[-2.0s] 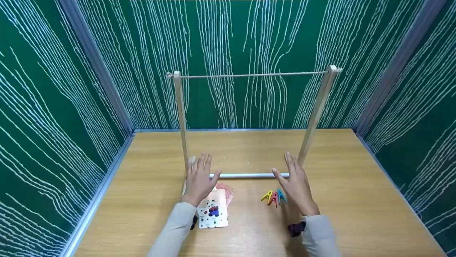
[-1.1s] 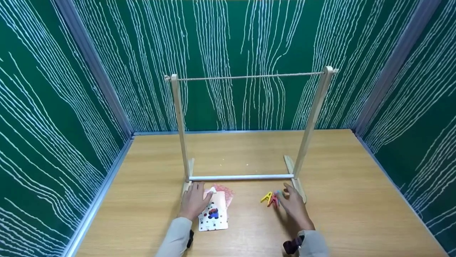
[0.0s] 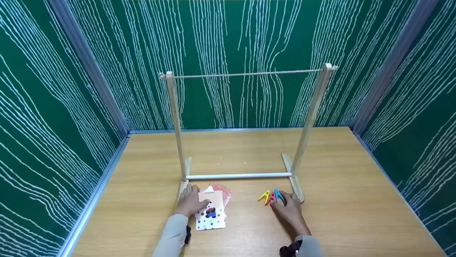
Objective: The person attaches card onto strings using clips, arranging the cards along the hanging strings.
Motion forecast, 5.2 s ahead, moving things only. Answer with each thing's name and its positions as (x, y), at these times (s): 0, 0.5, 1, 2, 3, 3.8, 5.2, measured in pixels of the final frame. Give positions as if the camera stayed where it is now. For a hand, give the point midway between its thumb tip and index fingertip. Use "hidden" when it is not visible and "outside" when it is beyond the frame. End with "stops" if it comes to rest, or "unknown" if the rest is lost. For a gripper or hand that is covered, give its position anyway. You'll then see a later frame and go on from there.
peach and white panda card: (210, 211) (210, 211) (209, 209) (209, 209) (209, 209) (209, 209) (235, 185)
blue clothespin: (279, 195) (279, 195) (278, 196) (278, 197) (278, 196) (278, 195) (286, 183)
left hand: (214, 196) (213, 196) (213, 194) (212, 195) (213, 194) (213, 193) (235, 169)
right hand: (285, 195) (287, 195) (287, 196) (287, 198) (287, 198) (290, 194) (298, 175)

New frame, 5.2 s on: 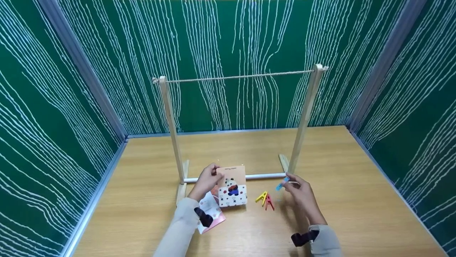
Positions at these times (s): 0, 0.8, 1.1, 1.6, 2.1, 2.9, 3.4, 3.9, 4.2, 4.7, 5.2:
peach and white panda card: (232, 186) (251, 160) (255, 150) (261, 137) (269, 118) (279, 101) (280, 99) (279, 99) (278, 98) (279, 100) (279, 101)
blue clothespin: (283, 183) (286, 155) (287, 141) (286, 124) (291, 104) (296, 84) (296, 75) (294, 72) (294, 73) (291, 77) (290, 80)
left hand: (232, 171) (249, 147) (253, 137) (259, 121) (266, 104) (277, 86) (277, 83) (277, 82) (278, 82) (279, 86) (280, 88)
right hand: (295, 175) (298, 147) (299, 134) (300, 118) (305, 99) (313, 80) (312, 72) (311, 67) (309, 67) (305, 69) (302, 72)

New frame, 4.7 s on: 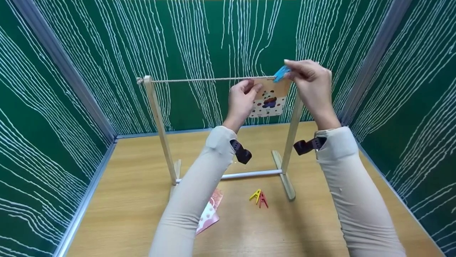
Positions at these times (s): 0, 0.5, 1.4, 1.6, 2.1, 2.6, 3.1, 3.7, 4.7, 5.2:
white card with pink border: (208, 216) (208, 216) (208, 216) (208, 216) (208, 216) (208, 216) (208, 216) (208, 216) (208, 216) (182, 220)
left hand: (270, 82) (270, 85) (258, 87) (254, 92) (240, 109) (228, 129) (215, 150) (203, 169) (196, 188) (199, 195)
right hand: (295, 65) (293, 68) (297, 71) (297, 76) (294, 99) (286, 125) (283, 145) (279, 164) (274, 190) (269, 198)

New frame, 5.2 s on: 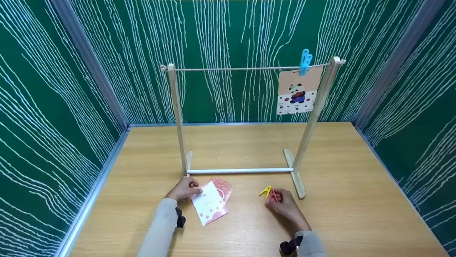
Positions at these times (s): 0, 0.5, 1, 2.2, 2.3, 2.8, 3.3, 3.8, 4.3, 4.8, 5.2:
white card with pink border: (208, 203) (208, 203) (208, 203) (209, 203) (210, 203) (210, 203) (209, 202) (210, 200) (214, 196) (216, 193) (225, 179)
red clothespin: (272, 196) (273, 196) (273, 196) (273, 196) (273, 196) (275, 194) (282, 194) (282, 193) (283, 189) (280, 182) (278, 171)
left hand: (209, 187) (209, 192) (208, 192) (208, 192) (208, 192) (208, 191) (208, 191) (209, 186) (215, 178) (223, 172) (228, 160)
right hand: (278, 195) (279, 195) (279, 195) (280, 196) (281, 195) (284, 193) (291, 190) (294, 188) (294, 180) (289, 173) (287, 163)

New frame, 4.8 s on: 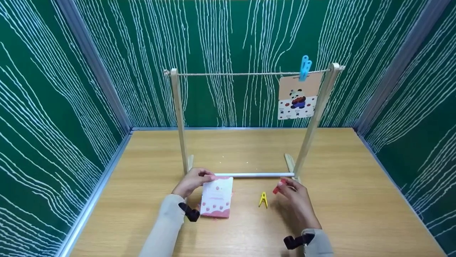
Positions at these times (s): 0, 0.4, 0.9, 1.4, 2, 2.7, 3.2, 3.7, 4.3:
white card with pink border: (217, 197) (225, 182) (233, 168) (238, 156) (242, 137) (251, 120) (254, 110) (256, 103) (256, 98)
red clothespin: (280, 186) (278, 176) (273, 162) (267, 148) (267, 128) (272, 99) (275, 84) (276, 74) (275, 70)
left hand: (223, 176) (229, 164) (235, 150) (240, 139) (244, 121) (252, 103) (255, 92) (257, 84) (259, 80)
right hand: (289, 178) (288, 168) (283, 155) (278, 144) (278, 124) (284, 96) (289, 81) (289, 71) (286, 64)

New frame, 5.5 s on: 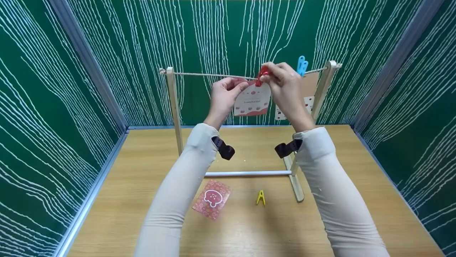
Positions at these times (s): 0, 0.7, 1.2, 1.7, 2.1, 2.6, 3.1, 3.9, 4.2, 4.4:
left hand: (256, 81) (260, 84) (256, 82) (251, 83) (244, 92) (233, 109) (226, 130) (219, 165) (218, 174) (217, 178)
right hand: (271, 69) (271, 72) (273, 72) (277, 70) (285, 78) (287, 98) (283, 123) (282, 158) (281, 169) (279, 177)

